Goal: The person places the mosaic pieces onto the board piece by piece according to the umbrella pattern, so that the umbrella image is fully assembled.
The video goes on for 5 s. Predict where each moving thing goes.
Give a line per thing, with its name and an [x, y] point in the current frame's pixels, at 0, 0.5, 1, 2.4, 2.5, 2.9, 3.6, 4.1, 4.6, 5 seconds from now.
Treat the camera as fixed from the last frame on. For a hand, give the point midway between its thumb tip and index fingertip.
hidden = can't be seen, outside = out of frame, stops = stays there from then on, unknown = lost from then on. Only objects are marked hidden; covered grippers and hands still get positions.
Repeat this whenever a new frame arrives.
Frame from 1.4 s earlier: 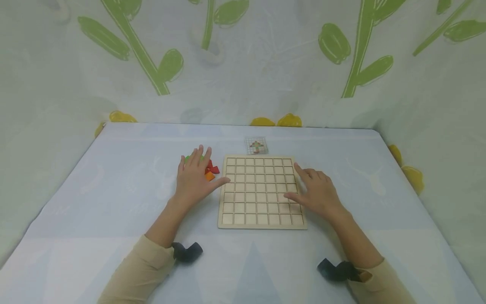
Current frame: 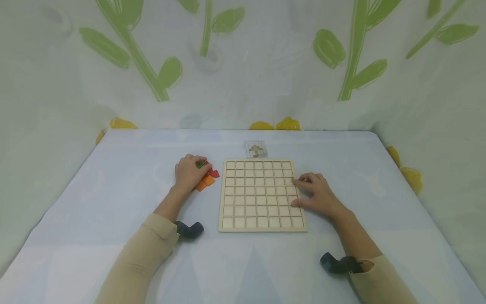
red triangle mosaic piece: hidden hidden hidden [218, 162] [221, 163] [228, 165] [238, 169] [249, 172] [257, 172] [259, 173]
left hand: [206, 163] [206, 161] [207, 158] [222, 163] [224, 163] [231, 165] [240, 169] [251, 172] [259, 174] [260, 173]

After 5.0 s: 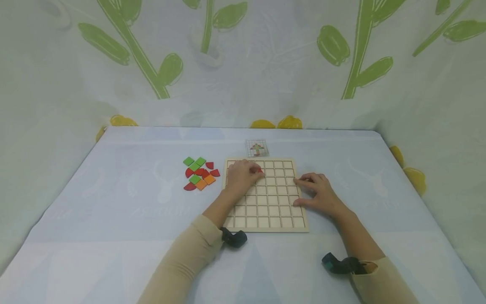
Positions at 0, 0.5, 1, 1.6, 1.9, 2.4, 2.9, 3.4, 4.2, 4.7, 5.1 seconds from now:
left hand: [261, 172] [260, 174] [258, 174] [248, 175] [241, 175] [226, 174] [213, 168] [210, 162] [214, 163] stops

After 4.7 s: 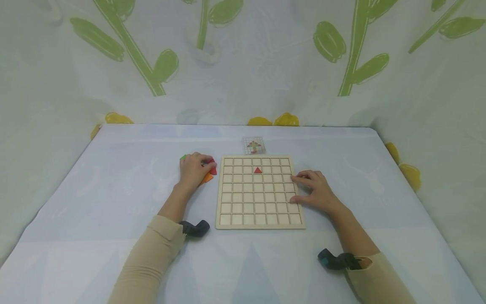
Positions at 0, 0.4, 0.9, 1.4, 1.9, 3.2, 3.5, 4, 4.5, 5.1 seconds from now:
red quarter-circle mosaic piece: [210, 161] [210, 162] [209, 162] [210, 162] [215, 165] [237, 170] [241, 171] [246, 173] [248, 175] [249, 176]
left hand: [212, 161] [213, 162] [210, 163] [210, 164] [216, 166] [239, 173] [243, 172] [248, 175] [250, 177] [250, 178]

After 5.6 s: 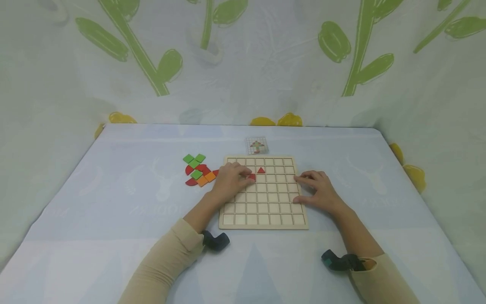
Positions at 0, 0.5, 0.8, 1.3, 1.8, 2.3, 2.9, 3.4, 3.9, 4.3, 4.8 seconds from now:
red quarter-circle mosaic piece: [216, 172] [216, 172] [216, 172] [216, 172] [216, 172] [218, 171] [219, 169] [220, 171] [227, 172] [232, 176] [236, 181]
left hand: [251, 178] [243, 178] [238, 178] [228, 174] [220, 174] [219, 172] [218, 169] [219, 170] [227, 173] [232, 177] [237, 182]

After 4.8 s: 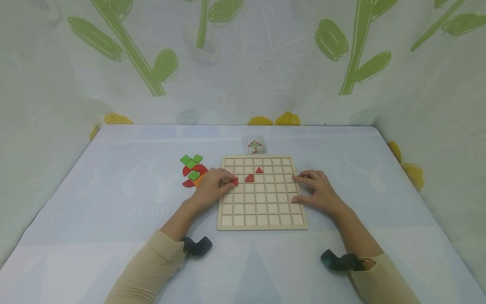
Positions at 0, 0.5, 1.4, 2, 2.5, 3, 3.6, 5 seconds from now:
red quarter-circle mosaic piece: [202, 171] [202, 171] [202, 171] [202, 171] [202, 171] [202, 169] [209, 169] [217, 168]
left hand: [235, 183] [238, 187] [240, 189] [229, 177] [213, 170] [203, 170] [212, 170] [215, 168]

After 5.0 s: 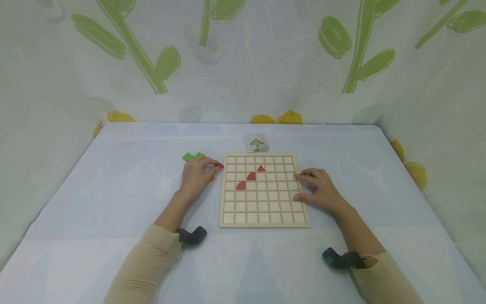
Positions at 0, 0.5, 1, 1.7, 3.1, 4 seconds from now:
red quarter-circle mosaic piece: [219, 165] [223, 166] [236, 169] [248, 170] [272, 176] [272, 176]
left hand: [217, 166] [221, 167] [234, 170] [246, 171] [270, 177] [271, 176]

